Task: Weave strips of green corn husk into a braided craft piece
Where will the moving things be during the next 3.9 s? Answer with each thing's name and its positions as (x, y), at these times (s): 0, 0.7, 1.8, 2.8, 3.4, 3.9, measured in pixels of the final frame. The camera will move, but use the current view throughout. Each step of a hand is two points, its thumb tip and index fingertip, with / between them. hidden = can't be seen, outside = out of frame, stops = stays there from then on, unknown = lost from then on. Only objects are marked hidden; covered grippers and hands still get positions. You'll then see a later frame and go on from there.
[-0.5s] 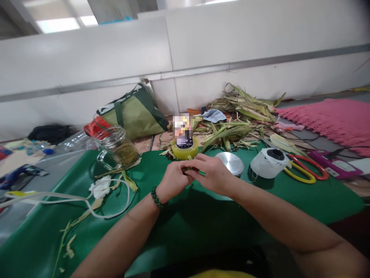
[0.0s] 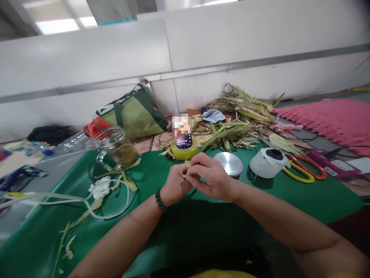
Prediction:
green corn husk strip braid: (186, 168) (188, 166) (196, 170) (191, 175) (192, 162) (191, 163)
left hand: (198, 174)/(195, 181) (201, 172)/(201, 175) (207, 172)/(204, 180) (200, 179)/(193, 187) (200, 163)/(194, 176) (200, 166)/(199, 170)
right hand: (188, 175)/(187, 179) (191, 165)/(194, 165) (192, 161)/(198, 168) (190, 169)/(196, 172) (194, 162)/(193, 156) (194, 171)/(197, 169)

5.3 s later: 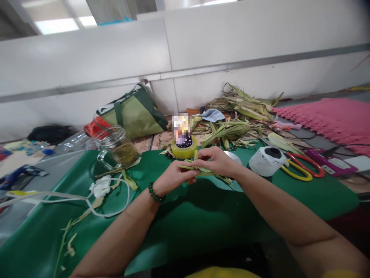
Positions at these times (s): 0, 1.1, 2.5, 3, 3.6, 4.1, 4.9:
green corn husk strip braid: (195, 166) (201, 170) (194, 167) (189, 161) (189, 162) (189, 162) (194, 163)
left hand: (203, 172)/(201, 175) (201, 177)/(194, 171) (201, 176)/(200, 179) (189, 155)/(193, 164) (194, 160)/(187, 165) (195, 163)/(188, 167) (193, 162)/(189, 166)
right hand: (191, 161)/(203, 167) (199, 180)/(200, 177) (197, 167)/(203, 165) (192, 166)/(200, 174) (196, 167)/(210, 173) (194, 168)/(209, 173) (191, 168)/(193, 165)

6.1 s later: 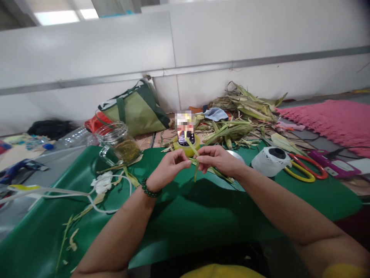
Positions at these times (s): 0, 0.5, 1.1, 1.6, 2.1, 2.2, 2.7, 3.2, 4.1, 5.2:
green corn husk strip braid: (196, 161) (195, 162) (194, 167) (198, 170) (199, 167) (198, 167) (198, 165) (198, 166) (197, 167) (190, 158)
left hand: (195, 161)/(186, 165) (194, 165)/(194, 165) (204, 171)/(199, 180) (208, 179)/(207, 188) (208, 175)/(209, 183) (209, 180)/(211, 184) (206, 164)/(207, 173) (204, 165)/(206, 178) (205, 173)/(204, 178) (190, 150)/(191, 154)
right hand: (196, 160)/(196, 161) (194, 163)/(200, 161) (194, 162)/(195, 159) (196, 165)/(207, 170) (194, 168)/(209, 171) (194, 168)/(207, 174) (199, 169)/(211, 175) (204, 170)/(213, 178) (204, 168)/(215, 175) (193, 159)/(202, 169)

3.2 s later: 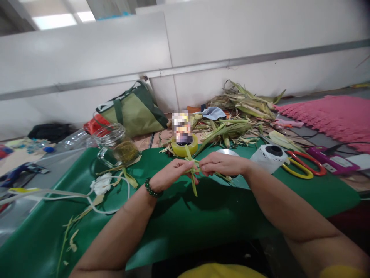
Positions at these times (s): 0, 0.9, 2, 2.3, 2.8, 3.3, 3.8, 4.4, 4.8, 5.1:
green corn husk strip braid: (194, 166) (193, 166) (186, 158) (188, 155) (186, 156) (187, 157) (183, 156) (187, 155) stops
left hand: (200, 164)/(202, 177) (201, 173)/(201, 177) (186, 150)/(188, 154) (191, 156)/(189, 163) (190, 154)/(188, 152) (187, 149)/(187, 154) (182, 149)/(180, 151) (187, 157)/(189, 159) (189, 153)/(190, 157) (191, 158)/(194, 159)
right hand: (200, 169)/(209, 177) (200, 167)/(211, 174) (190, 159)/(199, 169) (188, 161)/(196, 170) (188, 161)/(195, 169) (190, 161)/(194, 168) (191, 151)/(195, 166) (190, 159)/(190, 160) stops

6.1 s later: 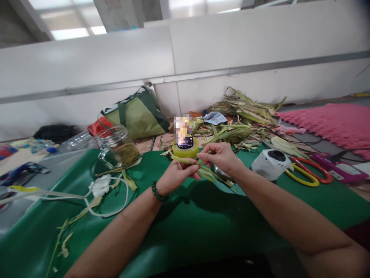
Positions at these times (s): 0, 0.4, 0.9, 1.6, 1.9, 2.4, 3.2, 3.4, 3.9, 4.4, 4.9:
green corn husk strip braid: (197, 164) (193, 169) (192, 164) (186, 159) (186, 158) (191, 163) (191, 158) (191, 158) (189, 165) (192, 167) (192, 164)
left hand: (204, 167)/(200, 167) (203, 174)/(200, 181) (203, 165)/(202, 170) (192, 154)/(190, 151) (192, 154)/(190, 152) (200, 171)/(197, 175) (195, 163)/(197, 157) (195, 160)/(195, 158) (194, 168)/(197, 168) (195, 167)/(198, 165) (195, 166)/(197, 164)
right hand: (196, 156)/(201, 159) (192, 163)/(195, 167) (196, 155)/(198, 163) (180, 171)/(188, 184) (178, 171)/(185, 184) (186, 171)/(190, 161) (193, 161)/(191, 164) (193, 161)/(191, 165) (185, 175)/(183, 180) (190, 160)/(194, 164) (191, 158)/(198, 162)

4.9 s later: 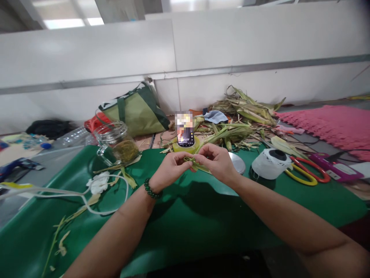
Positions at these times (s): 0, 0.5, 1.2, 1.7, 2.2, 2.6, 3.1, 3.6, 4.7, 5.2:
left hand: (197, 164)/(199, 162) (197, 165)/(197, 159) (195, 161)/(192, 156) (194, 163)/(197, 157) (194, 169)/(199, 166) (195, 153)/(195, 155) (198, 164)/(189, 157) (194, 164)/(190, 163) (197, 156)/(193, 160) (196, 158)/(192, 163)
right hand: (193, 156)/(201, 160) (190, 159)/(200, 161) (196, 165)/(199, 157) (197, 160)/(192, 162) (196, 163)/(196, 158) (196, 154)/(205, 157) (192, 162)/(190, 165) (198, 160)/(201, 164) (194, 159)/(201, 159) (197, 161)/(196, 161)

